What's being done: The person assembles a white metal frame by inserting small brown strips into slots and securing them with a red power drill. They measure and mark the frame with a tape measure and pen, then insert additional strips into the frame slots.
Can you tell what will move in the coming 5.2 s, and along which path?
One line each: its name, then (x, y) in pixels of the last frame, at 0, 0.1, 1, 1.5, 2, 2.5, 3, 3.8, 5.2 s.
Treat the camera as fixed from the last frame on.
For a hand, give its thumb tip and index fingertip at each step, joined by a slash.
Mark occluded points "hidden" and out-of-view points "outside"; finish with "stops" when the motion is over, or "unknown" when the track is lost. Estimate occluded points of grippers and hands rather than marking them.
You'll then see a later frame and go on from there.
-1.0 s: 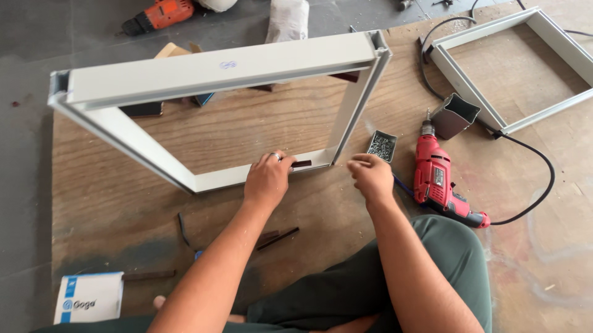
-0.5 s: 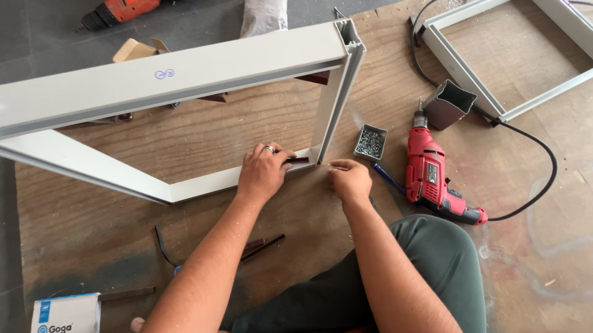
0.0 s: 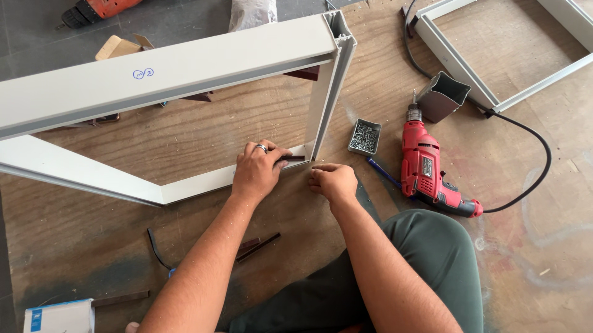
left hand: (286, 164)/(288, 154) (286, 164)/(287, 154) (286, 171)/(282, 147) (266, 178)/(253, 151) (267, 178)/(257, 156) (267, 178)/(257, 155) (267, 178)/(257, 156) (268, 178)/(257, 158) (263, 165)/(259, 157)
right hand: (314, 172)/(313, 169) (314, 171)/(312, 169) (315, 172)/(314, 169) (308, 172)/(309, 173) (309, 172)/(310, 172) (312, 170)/(311, 163) stops

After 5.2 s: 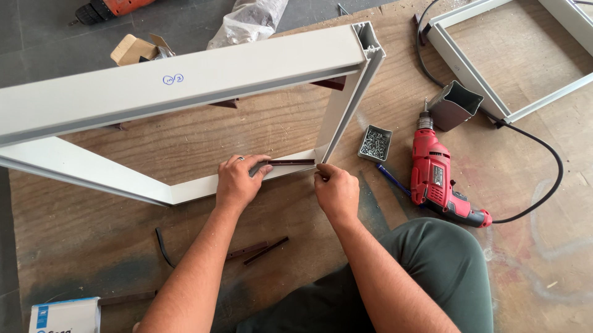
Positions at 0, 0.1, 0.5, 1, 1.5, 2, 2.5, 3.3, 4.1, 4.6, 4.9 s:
brown strip: (246, 251) (246, 251) (246, 251) (246, 251) (246, 251) (246, 251) (235, 213) (240, 216) (267, 235) (240, 232) (235, 234)
left hand: (272, 168)/(268, 160) (272, 168)/(268, 160) (272, 168)/(268, 160) (273, 169)/(268, 161) (273, 170)/(267, 159) (248, 227)/(246, 210) (242, 220)/(245, 214) (242, 214)/(254, 214) (266, 243)/(263, 241) (239, 230)/(244, 231) (230, 240)/(235, 240)
right hand: (318, 173)/(320, 164) (318, 174)/(319, 163) (316, 174)/(317, 163) (317, 174)/(318, 163) (317, 174)/(319, 162) (292, 230)/(290, 218) (286, 224)/(285, 214) (254, 233)/(252, 224) (281, 202)/(277, 190) (270, 239)/(247, 226) (292, 215)/(282, 201)

